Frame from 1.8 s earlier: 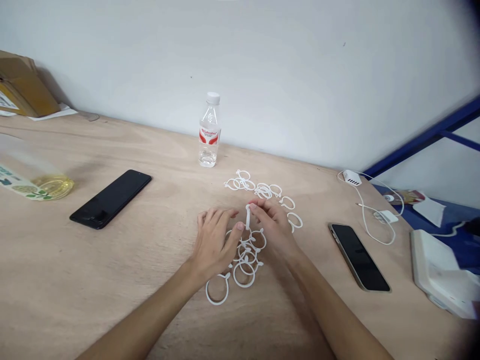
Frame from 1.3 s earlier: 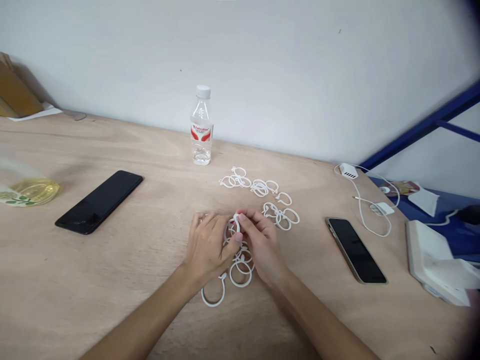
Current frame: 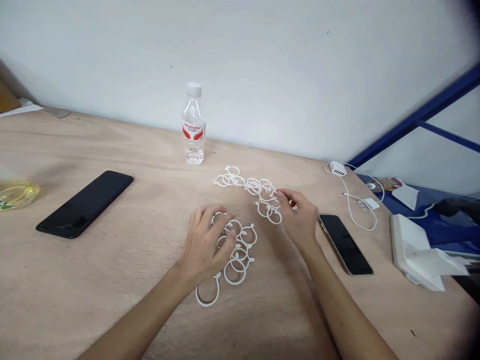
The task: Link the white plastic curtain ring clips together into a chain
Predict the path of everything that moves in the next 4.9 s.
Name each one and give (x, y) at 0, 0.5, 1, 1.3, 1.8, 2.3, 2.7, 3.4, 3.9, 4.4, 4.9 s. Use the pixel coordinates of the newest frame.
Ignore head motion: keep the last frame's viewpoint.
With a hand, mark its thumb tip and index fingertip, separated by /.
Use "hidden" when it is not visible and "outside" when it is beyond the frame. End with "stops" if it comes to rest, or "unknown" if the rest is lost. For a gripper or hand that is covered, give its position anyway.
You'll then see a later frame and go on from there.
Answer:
white plastic curtain ring: (276, 201) (237, 229) (232, 227) hidden hidden hidden hidden hidden hidden hidden hidden
white plastic curtain ring: hidden hidden hidden (264, 205) (242, 222) (228, 228) (216, 216) (217, 212) (193, 219) stops
white plastic curtain ring: hidden hidden hidden hidden hidden hidden (224, 234) (247, 211) (228, 218) (230, 229) (228, 232)
left hand: (230, 229)/(236, 217) (234, 231)/(233, 224) (236, 230)/(232, 228) (235, 232)/(238, 221) (238, 231)/(233, 213) (234, 236)/(226, 240) (216, 215)/(218, 229) (218, 213)/(219, 216) (229, 223)/(237, 217) (231, 227)/(233, 238) (235, 237)/(227, 241)
right hand: (280, 192)/(276, 190) (241, 214)/(235, 218) (242, 217)/(238, 223) (257, 203)/(259, 198) (247, 210)/(242, 209) (230, 219)/(228, 227) (229, 229)/(225, 220) (259, 206)/(255, 217) (232, 218)/(231, 236) (232, 223)/(227, 231) (234, 220)/(229, 228)

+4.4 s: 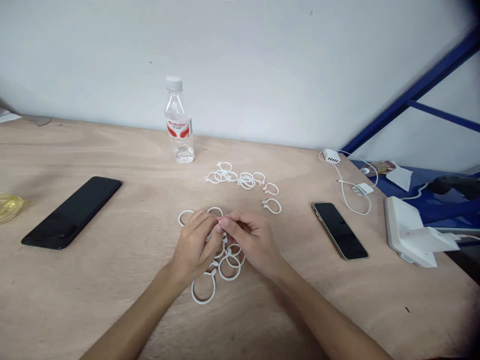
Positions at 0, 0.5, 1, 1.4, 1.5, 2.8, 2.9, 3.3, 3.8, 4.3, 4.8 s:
white plastic curtain ring: (273, 206) (273, 206) (272, 205) (235, 216) (227, 222) hidden hidden hidden hidden hidden hidden
white plastic curtain ring: (271, 189) (271, 189) (271, 189) (271, 189) (271, 189) (271, 189) (271, 190) (261, 197) (223, 224) (223, 221) hidden
left hand: (221, 224)/(225, 234) (227, 233)/(220, 238) (227, 232)/(232, 214) (214, 219)/(221, 209) (212, 218)/(221, 210) (224, 228)/(230, 225) (225, 230)/(232, 221) (222, 225)/(228, 214) (223, 228)/(221, 235) (221, 225)/(221, 227) (222, 226)/(225, 213)
right hand: (221, 220)/(217, 229) (222, 217)/(219, 225) (263, 210)/(259, 193) (247, 214)/(238, 214) (241, 221)/(233, 222) (259, 199)/(252, 195) (272, 195)/(262, 188) (256, 194)/(255, 195) (225, 217)/(224, 224) (220, 198)/(220, 207) (204, 178)/(201, 177)

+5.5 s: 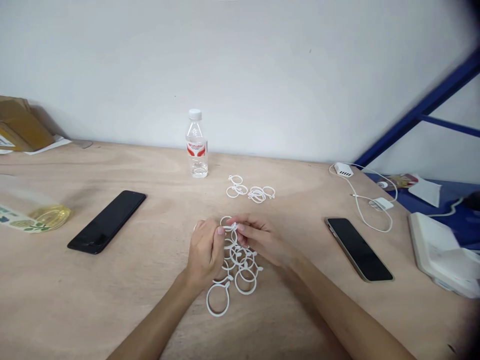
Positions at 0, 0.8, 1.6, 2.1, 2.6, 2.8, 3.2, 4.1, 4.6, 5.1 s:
white plastic curtain ring: (233, 192) (233, 192) (230, 194) (218, 215) (216, 220) (216, 221) (217, 218) (222, 225) (220, 232) hidden
left hand: (219, 227)/(222, 243) (229, 241)/(235, 246) (232, 239)/(234, 219) (211, 216)/(214, 210) (208, 213)/(213, 210) (209, 213)/(213, 211) (211, 213)/(213, 210) (218, 221)/(224, 224) (224, 231)/(221, 241) (223, 234)/(228, 233)
right hand: (238, 225)/(228, 224) (232, 228)/(227, 226) (232, 198)/(228, 200) (228, 226)/(220, 227) (218, 231)/(218, 234) (211, 246)/(214, 230) (226, 229)/(221, 215) (228, 220)/(223, 220) (224, 223)/(221, 231) (254, 225)/(255, 225)

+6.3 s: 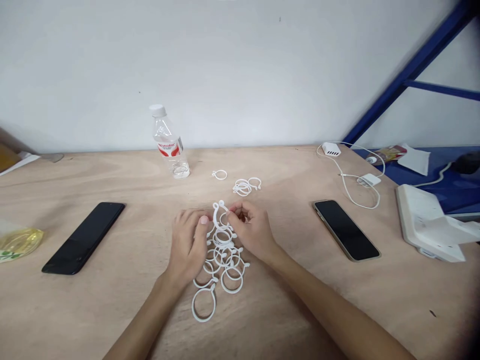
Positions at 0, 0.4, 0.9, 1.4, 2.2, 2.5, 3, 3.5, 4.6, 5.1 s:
white plastic curtain ring: (220, 214) (192, 179) (199, 173) (210, 179) (211, 196) hidden hidden hidden hidden hidden
white plastic curtain ring: hidden hidden hidden hidden (238, 188) (230, 185) (216, 172) (215, 166) (208, 175) (215, 175)
left hand: (203, 218)/(213, 222) (189, 167)/(184, 188) (192, 165)/(198, 186) unknown
right hand: (228, 212)/(227, 215) (201, 170)/(199, 181) (205, 165)/(194, 180) (215, 164)/(200, 182) (242, 190)/(243, 190) (233, 182)/(232, 188) (223, 169)/(222, 177) (222, 159)/(222, 170) (218, 174)/(214, 177) (213, 176)/(208, 192)

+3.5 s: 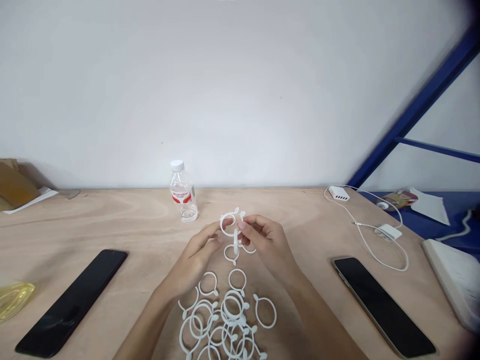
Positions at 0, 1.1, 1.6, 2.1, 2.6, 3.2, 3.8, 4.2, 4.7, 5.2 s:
white plastic curtain ring: (229, 223) (221, 230) (229, 234) (224, 270) (230, 283) (230, 283) hidden hidden hidden hidden
white plastic curtain ring: hidden hidden hidden (222, 240) (222, 242) (237, 237) (233, 242) (226, 236) (224, 239) hidden
left hand: (225, 233)/(233, 220) (214, 223)/(222, 222) (225, 227)/(224, 251) (225, 242)/(227, 260) (224, 247)/(223, 258) (236, 235)/(237, 228) (234, 235)/(236, 257) (222, 230)/(218, 254) (225, 235)/(223, 256) (218, 259)/(221, 254)
right hand: (237, 220)/(236, 228) (232, 232)/(228, 235) (228, 237)/(222, 257) (229, 257)/(233, 274) (242, 241)/(237, 248) (239, 220)/(239, 236) (232, 227)/(234, 241) (231, 228)/(233, 242) (231, 229)/(234, 245) (238, 255)/(233, 261)

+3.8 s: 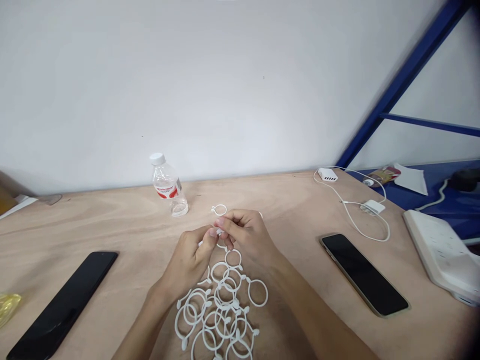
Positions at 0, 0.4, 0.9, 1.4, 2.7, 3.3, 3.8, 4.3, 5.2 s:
white plastic curtain ring: (222, 241) (222, 241) (222, 241) (221, 237) (214, 219) (214, 227) (218, 238) hidden hidden
white plastic curtain ring: (256, 217) (256, 217) (256, 217) (256, 217) (256, 217) (256, 217) (239, 214) (238, 221) (213, 229)
left hand: (218, 225)/(224, 247) (206, 222)/(204, 245) (210, 227)/(209, 247) (208, 250)/(212, 245) (213, 223)/(215, 231) (220, 225)/(220, 227) (220, 236)/(217, 250) (228, 241)/(225, 224) (209, 227)/(218, 244)
right hand: (215, 217)/(219, 231) (214, 219)/(218, 232) (215, 220)/(220, 235) (229, 244)/(224, 250) (219, 213)/(219, 222) (215, 215)/(218, 227) (232, 213)/(231, 222) (249, 230)/(242, 225) (208, 229)/(217, 244)

